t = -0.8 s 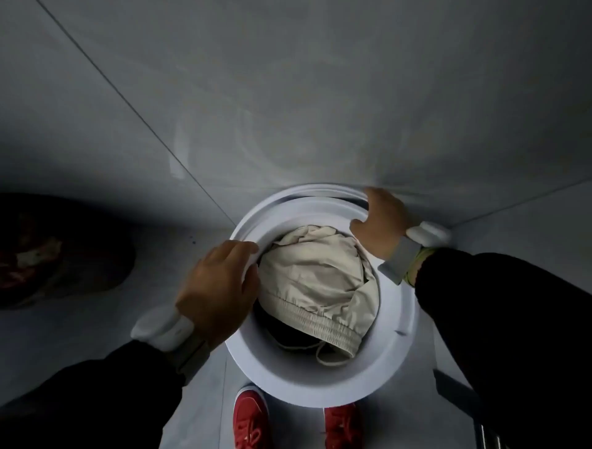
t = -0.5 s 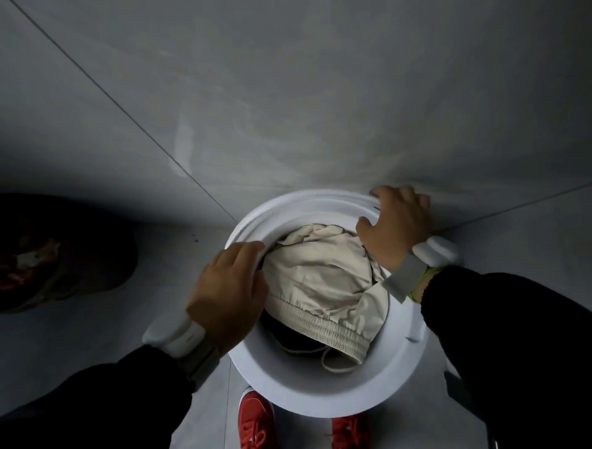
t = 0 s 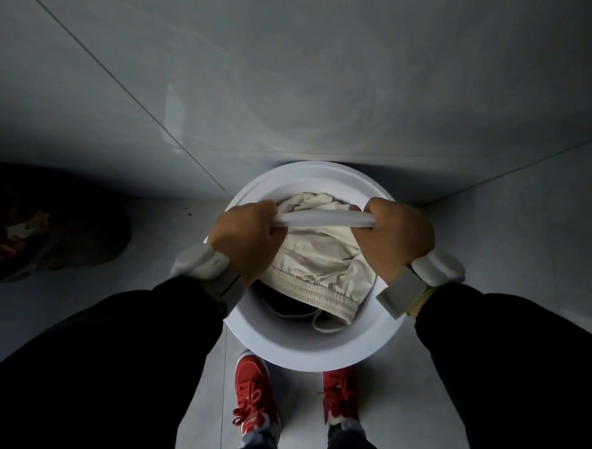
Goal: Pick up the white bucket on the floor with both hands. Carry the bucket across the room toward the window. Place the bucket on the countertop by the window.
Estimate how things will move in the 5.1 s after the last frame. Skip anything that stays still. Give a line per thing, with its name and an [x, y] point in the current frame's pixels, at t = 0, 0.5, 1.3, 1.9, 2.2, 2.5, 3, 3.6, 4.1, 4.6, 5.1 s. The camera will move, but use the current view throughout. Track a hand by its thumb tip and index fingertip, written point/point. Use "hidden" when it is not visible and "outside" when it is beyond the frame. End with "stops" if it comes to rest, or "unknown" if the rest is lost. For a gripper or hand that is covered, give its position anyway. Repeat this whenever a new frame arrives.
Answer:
white plastic bucket with clothes: [316, 267] [230, 371] hidden hidden hidden hidden hidden hidden hidden hidden hidden
left hand: [282, 216]/[272, 225] [173, 241]/[157, 253] unknown
right hand: [352, 208]/[374, 229] [332, 227]/[360, 259] unknown

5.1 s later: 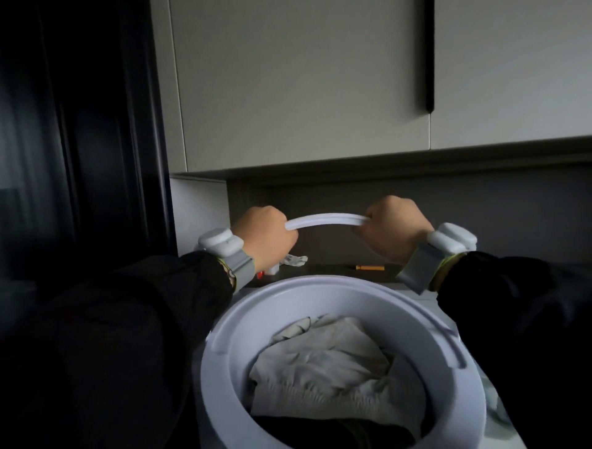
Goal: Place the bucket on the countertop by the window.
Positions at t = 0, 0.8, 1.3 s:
white plastic bucket with clothes: [339, 370] [323, 358] [316, 362]
left hand: [286, 229]/[278, 247] [282, 245]/[276, 257] [280, 255]/[272, 267]
right hand: [360, 223]/[368, 235] [340, 237]/[353, 246] [336, 251]/[344, 258]

